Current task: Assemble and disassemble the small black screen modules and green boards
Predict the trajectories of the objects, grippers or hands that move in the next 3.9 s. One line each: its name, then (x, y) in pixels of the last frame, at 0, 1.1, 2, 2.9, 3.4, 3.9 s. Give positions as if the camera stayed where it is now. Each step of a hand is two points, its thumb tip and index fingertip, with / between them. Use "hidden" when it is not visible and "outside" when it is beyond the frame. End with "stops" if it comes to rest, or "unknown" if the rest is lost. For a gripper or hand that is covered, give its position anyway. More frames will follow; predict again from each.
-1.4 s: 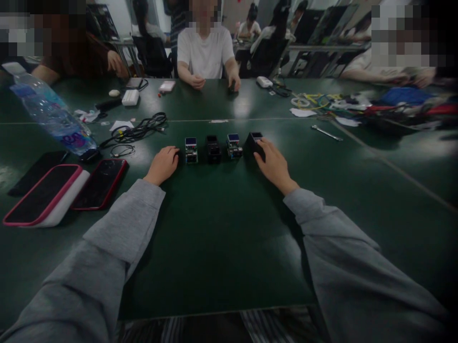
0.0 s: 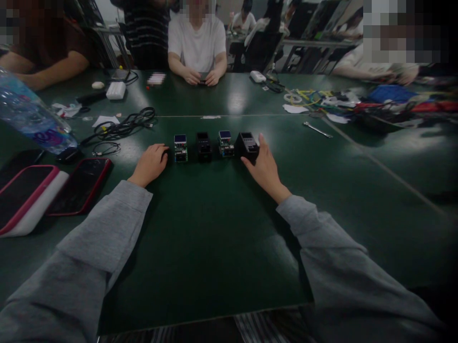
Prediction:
black plastic module case: (247, 146) (245, 146) (253, 146) (255, 151) (309, 175) (425, 227)
right hand: (244, 158)/(259, 133) (245, 160)/(245, 145) (257, 153)/(255, 143) (254, 161)/(261, 147) unknown

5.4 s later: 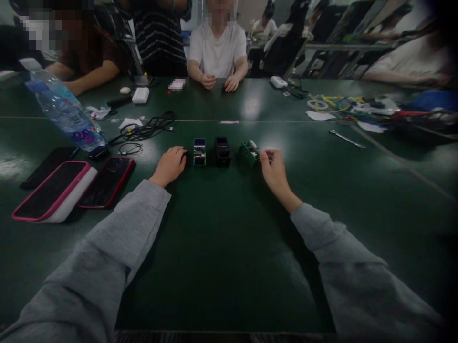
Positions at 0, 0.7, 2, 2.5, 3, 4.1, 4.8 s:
black plastic module case: outside outside hidden hidden (377, 213) (214, 191) (214, 191)
green circuit board with small screen: (250, 152) (255, 156) hidden hidden (377, 205) (213, 187) (213, 187)

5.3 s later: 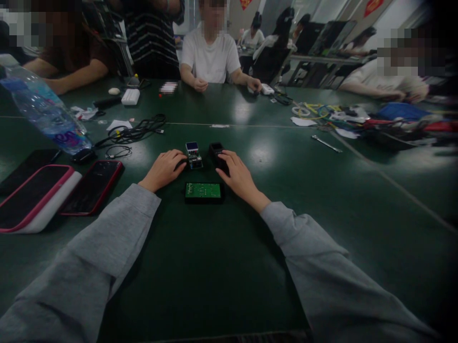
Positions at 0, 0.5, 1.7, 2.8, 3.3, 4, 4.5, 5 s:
black plastic module case: (218, 156) (219, 156) (226, 155) (233, 160) (434, 251) stops
green circuit board with small screen: (194, 155) (195, 155) (195, 155) (195, 155) (195, 155) (195, 155) (198, 156) (214, 159)
right hand: (220, 169)/(218, 156) (220, 170)/(218, 156) (226, 162)/(231, 152) (234, 168)/(239, 154) unknown

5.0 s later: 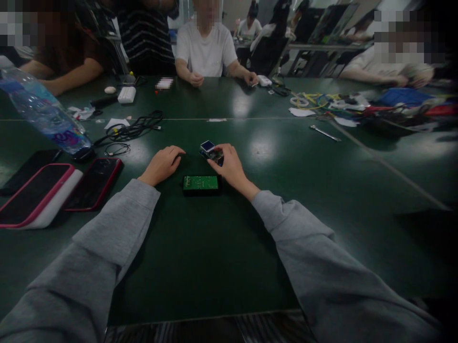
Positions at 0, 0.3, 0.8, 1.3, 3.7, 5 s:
black plastic module case: (425, 229) (425, 229) (425, 229) (425, 229) hidden (235, 151)
green circuit board with small screen: (211, 152) (213, 154) (213, 156) (212, 154) hidden (236, 147)
right hand: (212, 158)/(215, 150) (216, 154)/(218, 148) (216, 152)/(218, 148) (218, 151)/(218, 148) unknown

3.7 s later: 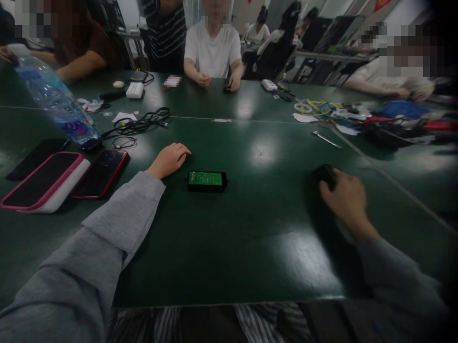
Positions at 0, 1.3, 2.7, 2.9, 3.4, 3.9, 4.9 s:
black plastic module case: hidden (240, 151) (240, 150) (238, 149) (230, 154) (232, 154) (238, 146)
green circuit board with small screen: hidden (241, 147) (241, 147) (238, 147) (224, 156) (226, 158) hidden

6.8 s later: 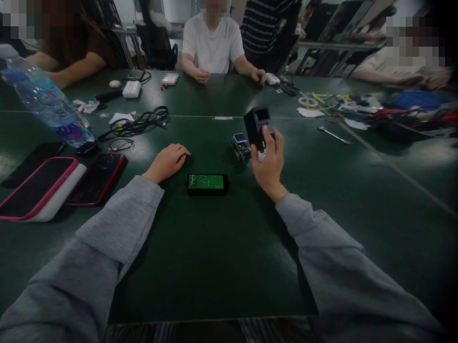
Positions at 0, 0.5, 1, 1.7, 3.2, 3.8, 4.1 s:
black plastic module case: (208, 186) (208, 186) (208, 186) (219, 167) (218, 167) (214, 170) (222, 162)
green circuit board with small screen: (206, 181) (206, 181) (206, 181) (218, 163) (216, 166) (211, 175) hidden
black plastic module case: (259, 127) (256, 144) stops
right hand: (254, 148)/(263, 127) (258, 150)/(260, 140) (223, 183)/(218, 167) (219, 173)/(226, 158) (223, 172)/(221, 160) (220, 181)/(215, 164) (229, 174)/(223, 156)

